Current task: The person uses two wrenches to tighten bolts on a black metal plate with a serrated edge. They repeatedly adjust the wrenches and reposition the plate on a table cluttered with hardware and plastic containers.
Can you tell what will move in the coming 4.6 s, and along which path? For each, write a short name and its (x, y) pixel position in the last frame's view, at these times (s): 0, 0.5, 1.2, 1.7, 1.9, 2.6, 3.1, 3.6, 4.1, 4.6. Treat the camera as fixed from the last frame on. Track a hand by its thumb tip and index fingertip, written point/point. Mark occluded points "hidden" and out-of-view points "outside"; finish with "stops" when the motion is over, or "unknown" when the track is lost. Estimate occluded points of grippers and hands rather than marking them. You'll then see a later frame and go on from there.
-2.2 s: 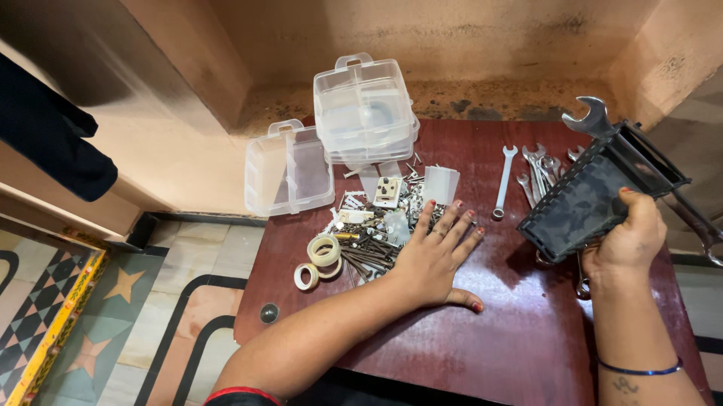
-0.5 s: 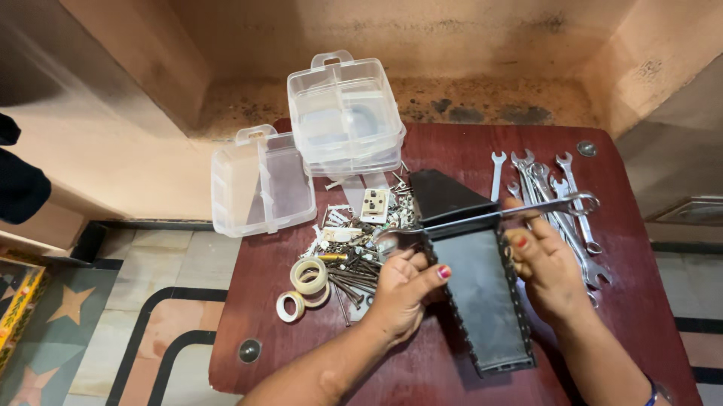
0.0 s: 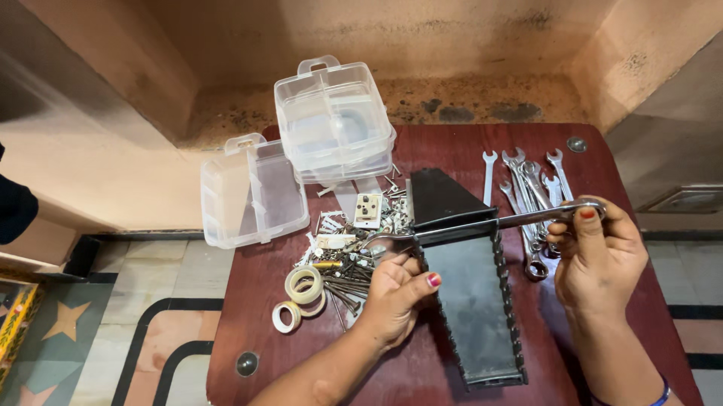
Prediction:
black plastic wrench holder with hinged lid: (465, 273) (471, 278) (451, 275) (456, 273) (447, 269) (448, 273) (448, 272) (448, 271) (449, 270) (474, 288)
largest steel combination wrench: (486, 227) (437, 244) (424, 237) (430, 238) (455, 230) (435, 234) (431, 234) (431, 234) (431, 233) (464, 256)
left hand: (435, 282)/(433, 249) (443, 288)/(439, 260) (437, 290)/(431, 235) (441, 296)/(435, 239) (433, 289)/(427, 235) (436, 286)/(431, 239) (437, 286)/(430, 236) (437, 284)/(431, 240) (437, 283)/(429, 239) (457, 310)/(457, 260)
right hand: (588, 208)/(581, 204) (532, 232)/(540, 213) (514, 245)/(520, 222) (522, 244)/(527, 221) (551, 228)/(556, 214) (526, 233)/(530, 212) (523, 232)/(527, 211) (521, 229)/(525, 208) (520, 230)/(524, 208) (550, 210)/(527, 213)

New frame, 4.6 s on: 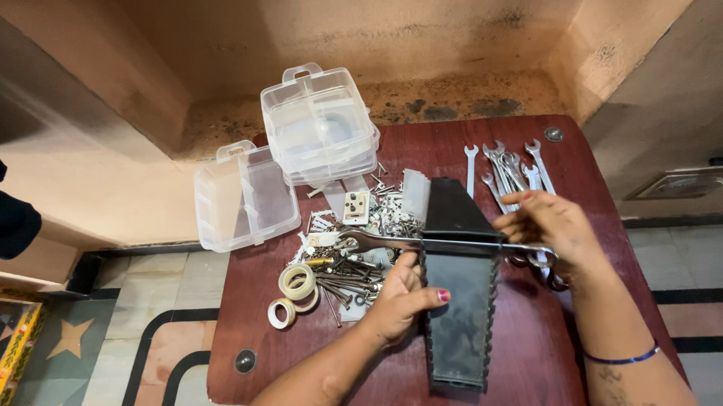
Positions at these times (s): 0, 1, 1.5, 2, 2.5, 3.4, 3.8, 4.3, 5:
black plastic wrench holder with hinged lid: (459, 275) (474, 259) (473, 250) (487, 250) (494, 234) (480, 275) (457, 292) (444, 288) (439, 281)
largest steel combination wrench: (447, 246) (466, 262) (463, 257) (476, 256) (482, 239) (458, 290) (439, 311) (430, 295) (429, 285)
left hand: (444, 297)/(442, 250) (457, 309)/(452, 271) (458, 310)/(451, 269) (459, 320)/(458, 256) (457, 322)/(445, 242) (384, 236)/(417, 239) (315, 213)/(364, 211) (322, 215)/(372, 212) (371, 231)/(381, 210)
right hand: (527, 198)/(507, 203) (522, 257)/(498, 218) (504, 239)/(494, 222) (521, 230)/(511, 218) (539, 219)/(534, 206) (518, 248)/(513, 236) (483, 265)/(475, 260) (468, 260)/(459, 256) (478, 230)/(478, 223)

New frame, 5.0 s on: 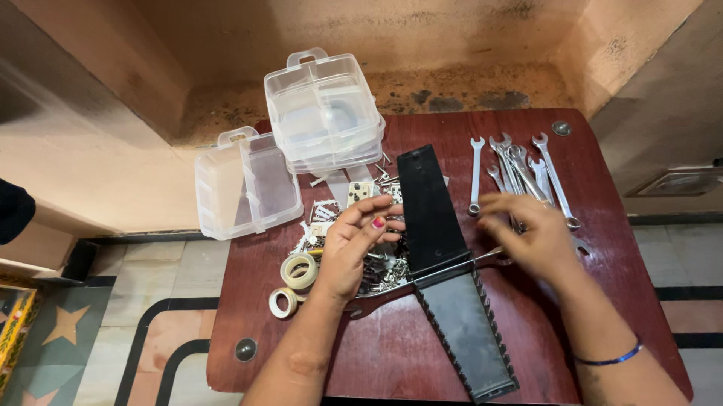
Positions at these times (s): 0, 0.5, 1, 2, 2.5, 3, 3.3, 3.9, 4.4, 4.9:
long shiny combination wrench: (541, 194) (541, 194) (541, 194) (541, 194) (535, 197) (523, 201) stops
left hand: (379, 220)/(389, 199) (384, 224)/(376, 187) (425, 250)/(408, 202) (447, 272)/(443, 229) (455, 279)/(455, 238) (457, 277)/(456, 239) (454, 272)/(451, 234) (405, 261)/(380, 217) (409, 267)/(396, 228) (410, 268)/(397, 230)
right hand: (487, 222)/(487, 214) (552, 201)/(554, 191) (544, 210)/(555, 202) (576, 198)/(582, 197) (532, 214)/(543, 218) (561, 222)/(571, 225) (551, 233)/(565, 237) (541, 230)/(562, 242) (537, 232)/(555, 242) (553, 212)/(567, 215)

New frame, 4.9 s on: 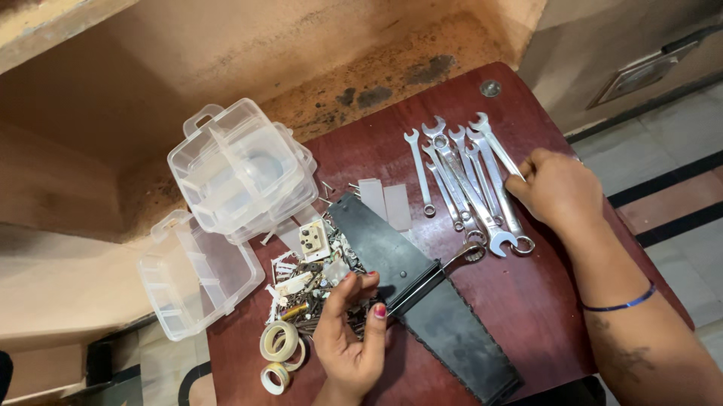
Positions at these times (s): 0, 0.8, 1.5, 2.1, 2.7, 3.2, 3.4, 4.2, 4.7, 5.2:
medium steel combination wrench: (505, 159) (462, 254) (447, 296) (452, 298) (462, 205) (439, 212) stops
large steel combination wrench: (500, 192) (500, 192) (500, 192) (500, 192) (500, 192) (500, 192) (500, 192) (500, 192) (539, 160) (575, 145)
left hand: (378, 309)/(350, 277) (386, 306)/(363, 276) (396, 311)/(358, 269) (398, 305)/(372, 283) (394, 306)/(361, 270) (393, 306)/(360, 270) (392, 304)/(362, 271) (393, 305)/(364, 270) (388, 303)/(359, 269) (384, 296)/(362, 267)
right hand: (512, 178)/(527, 175) (497, 273)/(495, 265) (488, 304)/(481, 298) (490, 305)/(466, 289) (471, 226)/(481, 224) (468, 200)/(484, 196) (466, 206)/(485, 202) (496, 190)/(512, 182) (537, 166)/(559, 146) (575, 154)/(585, 147)

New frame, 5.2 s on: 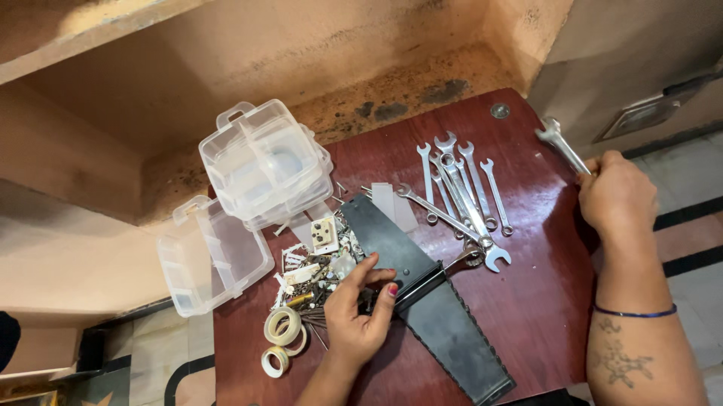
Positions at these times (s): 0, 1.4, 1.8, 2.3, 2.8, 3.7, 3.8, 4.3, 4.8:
large steel combination wrench: (580, 166) (456, 261) (442, 310) (438, 314) (446, 309) (446, 310) (446, 311) (441, 317) (446, 320)
left hand: (390, 286)/(372, 257) (394, 288)/(391, 271) (384, 336)/(382, 325) (379, 335)/(369, 317) (382, 332)/(373, 320) (382, 332)/(373, 320) (383, 332)/(372, 320) (388, 337)/(378, 328) (384, 341)/(373, 334)
right hand: (579, 176)/(588, 171) (490, 245)/(480, 239) (471, 277)/(458, 257) (480, 277)/(471, 265) (488, 263)/(469, 252) (483, 258)/(469, 245) (482, 257)/(469, 244) (483, 262)/(468, 248) (484, 269)/(476, 258)

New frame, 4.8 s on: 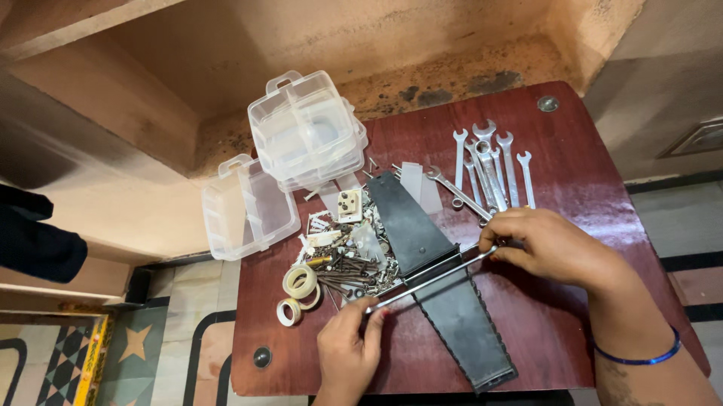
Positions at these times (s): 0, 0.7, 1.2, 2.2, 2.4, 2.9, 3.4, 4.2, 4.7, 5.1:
right hand: (493, 258)/(486, 246) (490, 253)/(481, 244) (494, 263)/(485, 251) (485, 255)/(475, 235) (486, 249)/(478, 236) (479, 257)/(482, 245) (479, 258)/(494, 240) (474, 259)/(492, 239) (470, 259)/(491, 239) (474, 256)/(488, 230)

